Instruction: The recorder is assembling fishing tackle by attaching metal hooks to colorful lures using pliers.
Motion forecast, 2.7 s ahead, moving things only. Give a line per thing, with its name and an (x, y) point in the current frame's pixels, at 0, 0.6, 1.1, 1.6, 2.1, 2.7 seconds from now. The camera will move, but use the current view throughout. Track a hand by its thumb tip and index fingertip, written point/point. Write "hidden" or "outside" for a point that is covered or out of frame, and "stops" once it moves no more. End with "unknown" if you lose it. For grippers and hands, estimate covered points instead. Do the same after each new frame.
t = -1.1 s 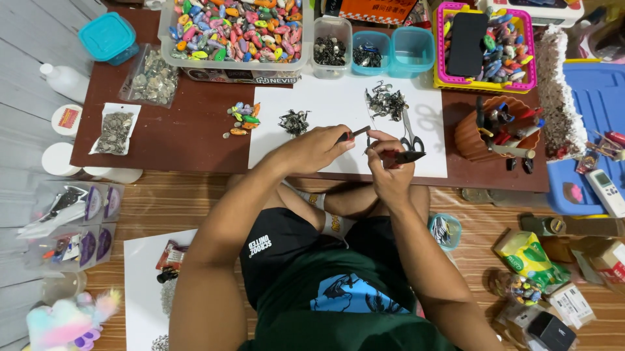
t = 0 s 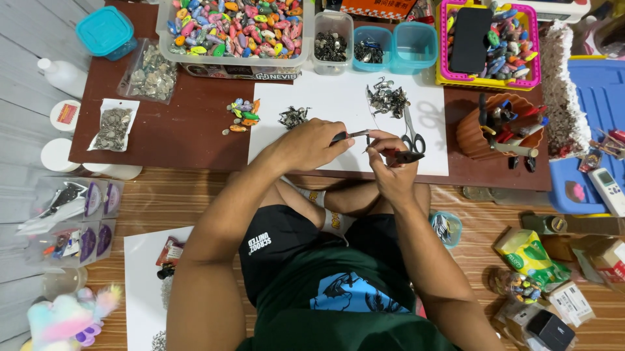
small pliers with dark red-black handles: (347, 136) (344, 129) (334, 120) stops
red-handled needle-nose pliers: (402, 157) (400, 143) (365, 169) (356, 160) stops
small metal hook: (367, 142) (365, 139) (353, 130) stops
left hand: (345, 142)/(338, 145) (346, 133)/(333, 137) (337, 125)/(321, 128) (339, 131)/(323, 132) (343, 131)/(327, 129) (344, 128)/(327, 126)
right hand: (369, 149)/(375, 151) (372, 143)/(375, 140) (362, 181)/(371, 141) (352, 171)/(363, 132) (361, 166)/(366, 132) (353, 170)/(367, 133)

